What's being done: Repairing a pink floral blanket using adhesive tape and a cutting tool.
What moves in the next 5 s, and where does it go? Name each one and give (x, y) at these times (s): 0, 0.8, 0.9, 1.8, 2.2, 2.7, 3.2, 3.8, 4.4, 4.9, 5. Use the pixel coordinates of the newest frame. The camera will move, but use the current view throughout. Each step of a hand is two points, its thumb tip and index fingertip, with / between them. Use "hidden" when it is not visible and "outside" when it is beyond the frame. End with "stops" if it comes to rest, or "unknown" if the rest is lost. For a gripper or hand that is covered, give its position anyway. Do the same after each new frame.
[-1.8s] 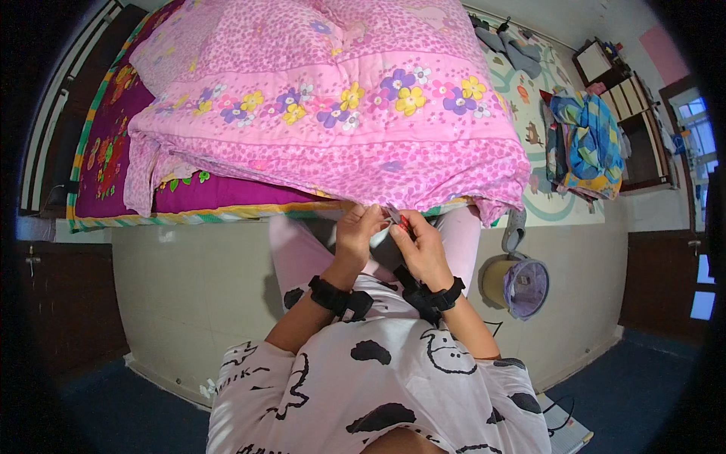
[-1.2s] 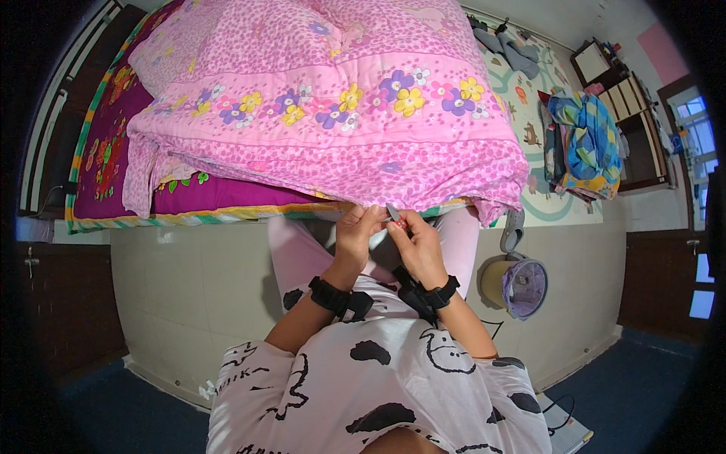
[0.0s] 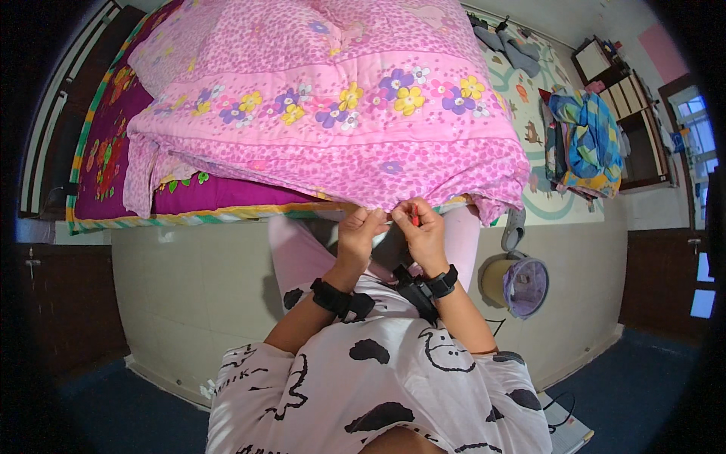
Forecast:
pink floral blanket: (335, 102) (328, 104) (326, 104) (300, 105) (308, 103) (311, 109) (300, 103) (299, 104) (302, 91) (289, 91) (289, 92)
red-handled thread snips: (414, 216) (419, 197) (423, 196) (464, 204) (470, 203) (441, 230) (373, 205) (438, 190) (435, 162) (387, 181) (364, 193)
left hand: (377, 211)/(384, 213) (376, 212)/(385, 215) (375, 211)/(384, 214) (315, 186)/(324, 181) (301, 185)/(309, 184) (328, 191)/(331, 189) (309, 204)/(317, 200) (324, 213)/(321, 216) (353, 191)/(353, 197) (327, 174)/(336, 175) (326, 174)/(337, 176)
right hand: (395, 214)/(400, 214) (399, 199)/(400, 208) (403, 198)/(405, 206) (449, 203)/(449, 202) (452, 202)/(454, 203) (423, 233)/(421, 235) (367, 208)/(366, 198) (418, 193)/(419, 195) (416, 165)/(417, 170) (379, 188)/(386, 178) (361, 201)/(368, 190)

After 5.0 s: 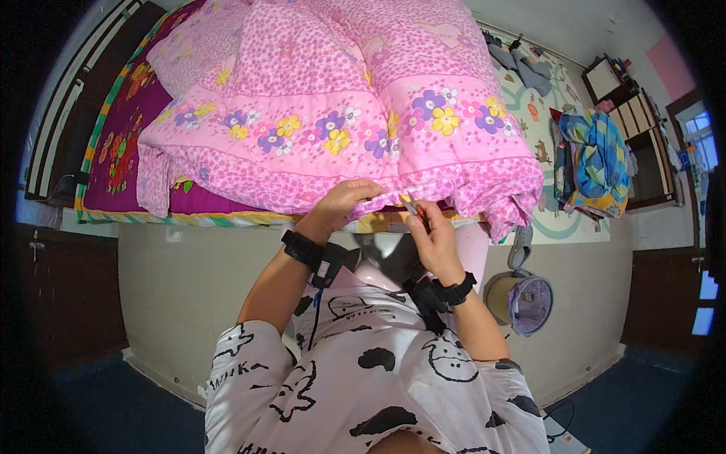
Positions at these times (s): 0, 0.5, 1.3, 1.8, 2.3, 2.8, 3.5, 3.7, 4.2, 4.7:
pink floral blanket: (343, 107) (336, 110) (323, 111) (331, 124) (332, 144) (331, 150) (331, 146) stops
red-handled thread snips: (416, 209) (416, 187) (424, 173) (410, 229) (401, 265) (404, 255) (395, 246) (395, 246) (390, 241) (387, 242)
left hand: (378, 189)/(387, 193) (370, 193)/(375, 200) (329, 205)/(334, 207) (314, 224)/(315, 223) (364, 247)/(369, 247) (361, 251)/(362, 253) (361, 240)/(358, 239) (362, 241)/(353, 240) (365, 240)/(359, 237) (365, 239)/(360, 237)
right hand: (414, 216)/(420, 206) (403, 190)/(410, 185) (409, 177)/(414, 175) (406, 230)/(409, 221) (404, 261)/(402, 252) (398, 264)/(403, 248) (392, 260)/(398, 243) (392, 255)/(401, 238) (388, 253)/(395, 232) (386, 253)/(393, 235)

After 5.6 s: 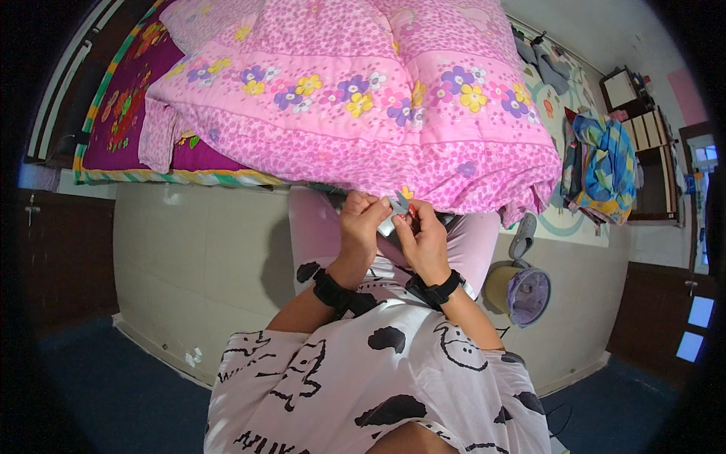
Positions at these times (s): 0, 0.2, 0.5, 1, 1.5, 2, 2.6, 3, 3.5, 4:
pink floral blanket: (357, 98) (358, 97) (359, 97) (356, 98) (357, 98) (357, 98) (361, 98) (388, 92) (393, 92) (421, 93)
red-handled thread snips: (405, 209) (405, 209) (407, 206) (405, 209) (419, 207) (409, 202) (444, 194) (448, 211) (429, 242) (590, 279)
white thread: hidden hidden hidden hidden hidden hidden (408, 207) (412, 220) (412, 227) (540, 284)
left hand: (384, 198)/(376, 201) (383, 199)/(375, 203) (386, 200)/(375, 203) (384, 199)/(376, 204) (386, 201)/(376, 205) (387, 203)/(380, 205) (394, 205)/(388, 205) (393, 207)/(393, 195) (401, 209)/(398, 200) (390, 208)/(394, 189)
right hand: (398, 219)/(409, 205) (398, 219)/(409, 206) (399, 217)/(410, 206) (399, 221)/(409, 209) (400, 212)/(412, 201) (398, 201)/(404, 197) (422, 194)/(418, 200) (427, 212)/(427, 214) (429, 245)/(435, 243) (580, 271)/(575, 275)

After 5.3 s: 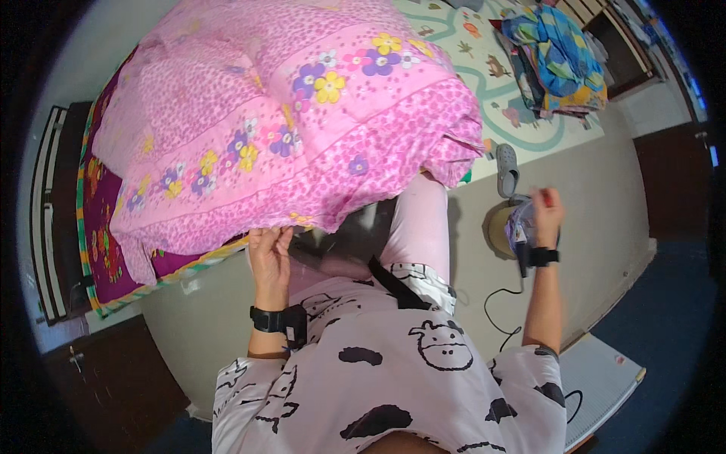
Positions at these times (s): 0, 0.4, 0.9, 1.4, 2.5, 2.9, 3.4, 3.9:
pink floral blanket: (281, 123) (255, 127) (221, 122) (233, 128) (247, 148) (245, 150) (236, 164) (229, 162)
red-handled thread snips: (546, 195) (391, 195) (458, 117) (389, 180) (442, 221) (449, 222) (386, 235) (319, 231)
left hand: (276, 227)/(268, 216) (253, 233)/(250, 231) (205, 222)/(199, 204) (157, 237)/(157, 236) (294, 213)/(301, 209) (306, 208)/(307, 209) (288, 234)/(283, 235) (292, 232)/(291, 232)
right hand: (536, 194)/(538, 197) (399, 192)/(390, 178) (456, 116)/(454, 98) (394, 175)/(387, 166) (444, 222)/(443, 212) (453, 225)/(452, 215) (380, 244)/(387, 227) (319, 244)/(328, 230)

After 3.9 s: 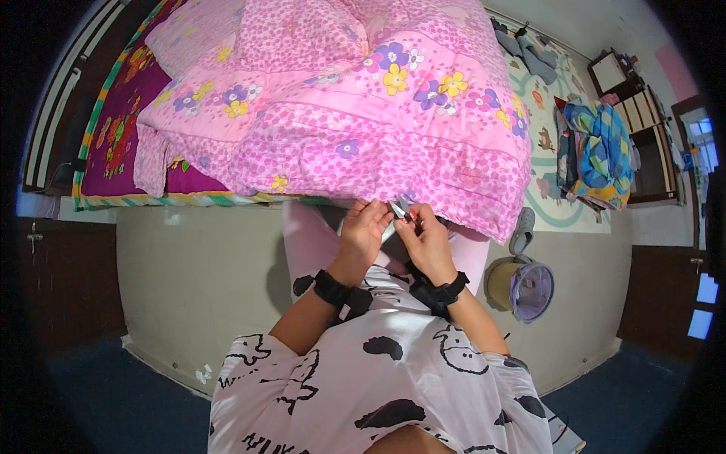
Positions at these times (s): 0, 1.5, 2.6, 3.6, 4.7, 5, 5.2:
pink floral blanket: (346, 106) (349, 101) (350, 103) (351, 101) (377, 107) (415, 109) (414, 112)
red-handled thread snips: (404, 212) (406, 205) (405, 218) (426, 205) (547, 226) (572, 294) (570, 303)
left hand: (375, 202)/(374, 201) (386, 207)/(386, 207) (384, 205)/(383, 211) (387, 207)/(390, 201) (388, 221)/(391, 206) (347, 183)/(348, 177) (330, 177)/(330, 172)
right hand: (401, 223)/(411, 215) (401, 213)/(409, 209) (403, 227)/(405, 214) (413, 214)/(419, 204) (548, 227)/(546, 228) (566, 289)/(566, 291) (565, 301)/(565, 304)

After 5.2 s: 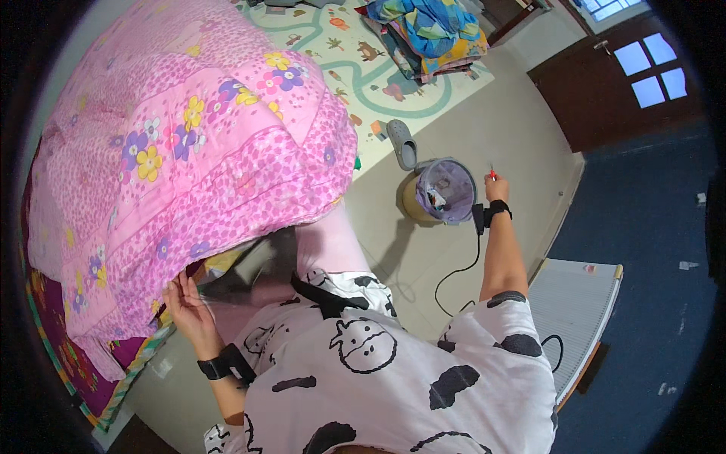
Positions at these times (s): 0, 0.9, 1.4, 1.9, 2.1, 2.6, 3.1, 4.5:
pink floral blanket: (181, 170) (148, 183) (134, 183) (143, 190) (137, 197) (133, 203) (131, 211) (135, 200)
red-handled thread snips: (492, 173) (327, 219) (300, 180) (307, 213) (300, 229) (256, 223) (261, 213) (318, 224)
left hand: (170, 285)/(169, 279) (150, 274)/(151, 278) (178, 237)/(175, 231) (257, 229)/(261, 222) (253, 236)/(258, 229) (251, 247)/(249, 246) (233, 264)/(240, 265) (223, 266)/(226, 256)
right hand: (486, 175)/(488, 176) (332, 216)/(328, 195) (302, 181)/(292, 156) (303, 212)/(293, 195) (289, 229)/(279, 211) (251, 235)/(261, 226) (245, 224)/(258, 219) (312, 218)/(307, 210)

